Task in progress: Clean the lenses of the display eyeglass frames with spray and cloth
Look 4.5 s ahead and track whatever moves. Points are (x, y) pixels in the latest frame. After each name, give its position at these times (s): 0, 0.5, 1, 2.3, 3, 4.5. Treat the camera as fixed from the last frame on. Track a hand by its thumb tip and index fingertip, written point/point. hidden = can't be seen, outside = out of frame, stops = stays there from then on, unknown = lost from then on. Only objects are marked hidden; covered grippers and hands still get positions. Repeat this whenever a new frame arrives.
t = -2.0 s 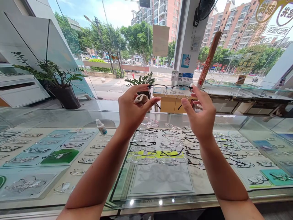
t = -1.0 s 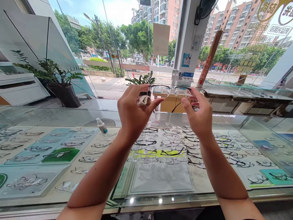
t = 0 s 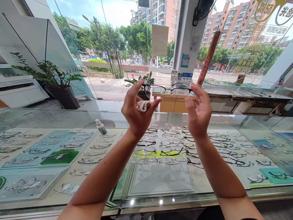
black half-rim eyeglasses: (170, 91) (171, 92) (171, 92) (172, 103) (174, 107) (245, 155)
beige cleaning cloth: (143, 106) (143, 106) (143, 105) (154, 111) (150, 109) (144, 125)
left hand: (162, 101)/(143, 83) (163, 103)/(143, 81) (162, 104)/(143, 81) (173, 115)/(166, 89) (172, 116)/(165, 87) (173, 130)/(169, 116)
right hand: (187, 100)/(190, 85) (196, 94)/(192, 89) (196, 95)/(194, 92) (179, 107)/(178, 110) (178, 110)/(175, 112) (246, 153)/(243, 151)

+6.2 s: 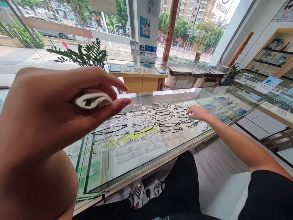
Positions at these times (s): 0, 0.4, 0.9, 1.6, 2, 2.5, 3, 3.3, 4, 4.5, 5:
black half-rim eyeglasses: (189, 115) (187, 114) (185, 106) (181, 105) (180, 106) hidden hidden hidden hidden hidden hidden
left hand: (132, 104)/(121, 93) (125, 104)/(121, 94) (124, 104)/(119, 96) (127, 100)/(118, 96) (124, 97)/(118, 94) (124, 96)/(118, 92) (124, 98)/(118, 94) (124, 99)/(118, 96) (125, 98)/(119, 94) (124, 97)/(117, 97) (125, 100)/(119, 94)
right hand: (189, 115)/(188, 115) (187, 115)/(186, 116) (186, 106)/(184, 106) (181, 105)/(179, 105) (180, 105)/(180, 106) (184, 110)/(183, 110) (187, 111)/(184, 110) (187, 113)/(185, 113) (191, 121)/(189, 120) (189, 115)/(187, 115) (196, 125)/(193, 125)

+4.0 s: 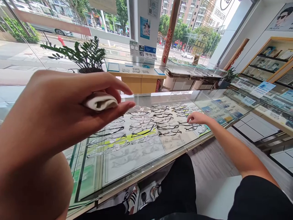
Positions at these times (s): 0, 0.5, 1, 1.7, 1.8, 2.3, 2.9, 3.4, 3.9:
left hand: (132, 101)/(124, 95) (132, 99)/(123, 99) (131, 102)/(124, 96) (136, 104)/(125, 98) (137, 106)/(125, 100) (134, 105)/(125, 101) (135, 105)/(125, 102) (135, 105)/(126, 104) (133, 105)/(127, 104)
right hand: (190, 123)/(188, 122) (188, 117)/(186, 117) (195, 127)/(192, 127) (193, 122)/(189, 121) (189, 123)/(185, 120) (172, 131)/(172, 132) (177, 123)/(175, 122) (187, 117)/(186, 119) (186, 116)/(187, 120)

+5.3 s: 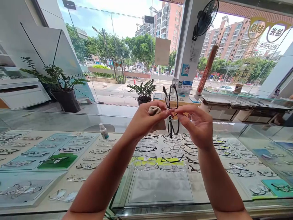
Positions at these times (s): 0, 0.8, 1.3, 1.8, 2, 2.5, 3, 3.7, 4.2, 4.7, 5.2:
black round-lens eyeglasses: (173, 110) (177, 108) (195, 99) (168, 112) (164, 117) (165, 121) (172, 118) (193, 105) (193, 105) (190, 106) (185, 107)
beige cleaning cloth: (156, 114) (161, 115) (161, 117) (146, 118) (144, 122) (144, 125) (150, 118) (168, 132) (167, 189) (142, 193) (139, 193)
left hand: (175, 115)/(167, 113) (171, 108)/(164, 112) (170, 110)/(165, 114) (159, 101)/(156, 110) (161, 102)/(156, 113) (161, 110)/(156, 118) (165, 106)/(158, 111) (170, 124)/(168, 119) (166, 167)/(160, 165) (132, 171)/(129, 165) (112, 132)/(103, 128)
right hand: (178, 114)/(176, 113) (182, 107)/(181, 108) (198, 100)/(197, 100) (174, 117)/(176, 119) (171, 123)/(172, 126) (170, 126)/(171, 130) (172, 123)/(175, 127) (194, 105)/(196, 109) (195, 105)/(199, 108) (191, 108)/(195, 108) (186, 107)/(190, 109)

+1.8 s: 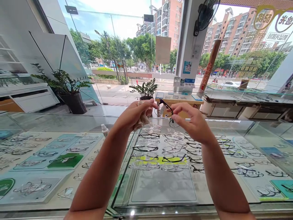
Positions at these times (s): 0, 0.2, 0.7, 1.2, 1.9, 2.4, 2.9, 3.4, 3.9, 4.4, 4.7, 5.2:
black round-lens eyeglasses: (167, 111) (162, 116) (164, 120) (171, 118) (192, 103) (191, 103) (189, 105) (184, 106) (182, 104) (166, 114) (163, 117) (170, 110)
beige cleaning cloth: (141, 119) (140, 123) (140, 126) (145, 119) (165, 133) (166, 190) (144, 192) (140, 193) stops
small spray bottle: (105, 130) (105, 130) (105, 130) (105, 130) (105, 130) (105, 130) (105, 130) (106, 131) (131, 106) (144, 115) (147, 115) (154, 120)
left hand: (157, 100)/(155, 109) (159, 101)/(155, 113) (159, 110)/(155, 118) (162, 105)/(157, 110) (168, 124)/(167, 119) (166, 168)/(161, 164) (134, 171)/(131, 164) (114, 132)/(106, 128) (123, 96)/(132, 110) (146, 99)/(148, 121) (153, 102)/(152, 120) (166, 113)/(154, 129)
right hand: (173, 116)/(174, 118) (169, 122)/(171, 126) (169, 125)/(170, 130) (171, 123)/(174, 126) (193, 103)/(196, 107) (194, 103)/(198, 106) (189, 107)/(194, 107) (185, 106)/(188, 107) (180, 104)/(183, 106) (163, 112)/(166, 115) (160, 114)/(163, 117) (170, 106)/(170, 109)

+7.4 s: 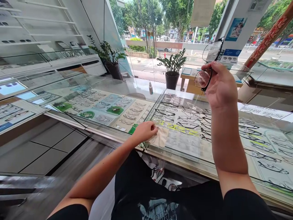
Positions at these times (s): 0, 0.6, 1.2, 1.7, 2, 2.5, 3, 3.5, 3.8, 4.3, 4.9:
black round-lens eyeglasses: (209, 65) (208, 67) (208, 65) (197, 70) (195, 71) (196, 70) (197, 67) (196, 66) (196, 67) stops
beige cleaning cloth: (159, 137) (151, 133) (176, 89) (186, 82) (182, 81) (183, 83) (184, 84) (185, 79) (183, 78) (181, 79) (182, 82)
left hand: (156, 130)/(153, 131) (151, 120)/(149, 124) (175, 74)/(168, 76) (189, 74)/(179, 80) (187, 73)/(180, 79) (192, 71)/(186, 83) (196, 75)/(192, 87) (196, 77)/(190, 84) (195, 78)/(185, 83) (196, 78)/(188, 90) (199, 82)/(192, 87)
right hand: (212, 61)/(209, 67) (210, 63)/(209, 68) (217, 53)/(206, 67) (200, 64)/(197, 70) (195, 66)/(193, 72) (197, 65)/(194, 72) (197, 65)/(196, 71) (199, 64)/(197, 71) (198, 65)/(197, 71) stops

